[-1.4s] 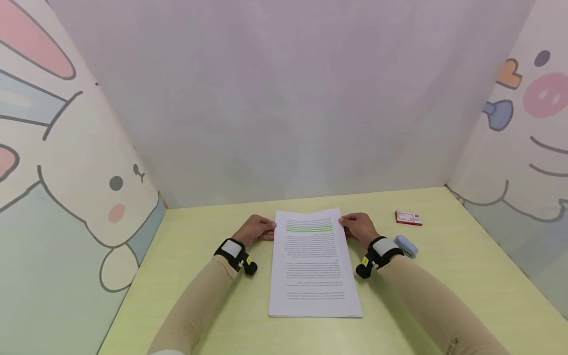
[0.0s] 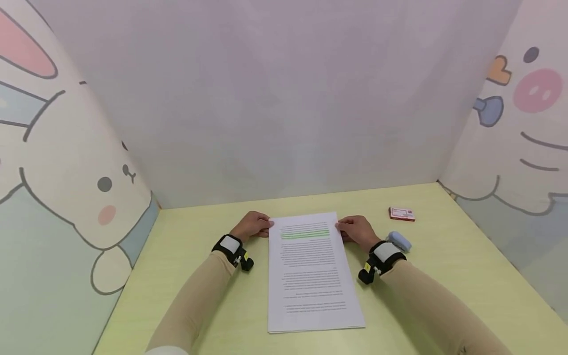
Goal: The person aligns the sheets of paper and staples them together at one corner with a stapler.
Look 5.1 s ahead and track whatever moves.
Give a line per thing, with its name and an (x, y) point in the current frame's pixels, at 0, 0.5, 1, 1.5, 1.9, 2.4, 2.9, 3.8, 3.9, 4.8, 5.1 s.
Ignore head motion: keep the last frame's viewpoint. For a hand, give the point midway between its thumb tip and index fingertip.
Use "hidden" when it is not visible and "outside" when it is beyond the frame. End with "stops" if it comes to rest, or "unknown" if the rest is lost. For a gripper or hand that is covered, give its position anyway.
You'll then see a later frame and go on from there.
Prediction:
small blue stapler: (400, 241) (400, 241) (400, 241) (398, 241) (385, 229) (364, 210) (349, 212) (348, 218) (347, 218) (346, 216) (342, 218)
right hand: (340, 223) (368, 213) (399, 237) (398, 239) (385, 227) (365, 208) (348, 212) (347, 217) (347, 216) (346, 214) (342, 217)

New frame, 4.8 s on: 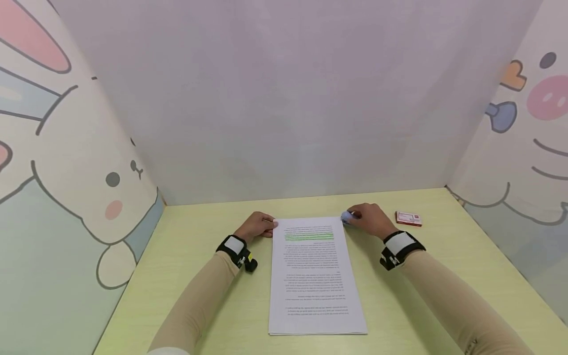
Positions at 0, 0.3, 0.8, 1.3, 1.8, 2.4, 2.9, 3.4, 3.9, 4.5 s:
small blue stapler: (351, 218) (347, 220) (344, 223) stops

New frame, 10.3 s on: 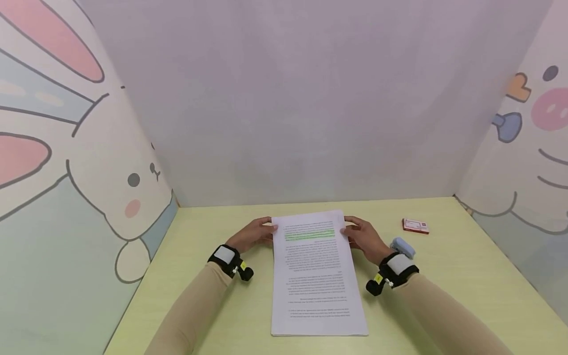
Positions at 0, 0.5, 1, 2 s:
stack of printed paper sheets: (315, 270) (315, 271) (314, 274) (313, 282)
left hand: (282, 226) (282, 230) (280, 235) (279, 242)
right hand: (344, 224) (344, 222) (345, 228) (347, 235)

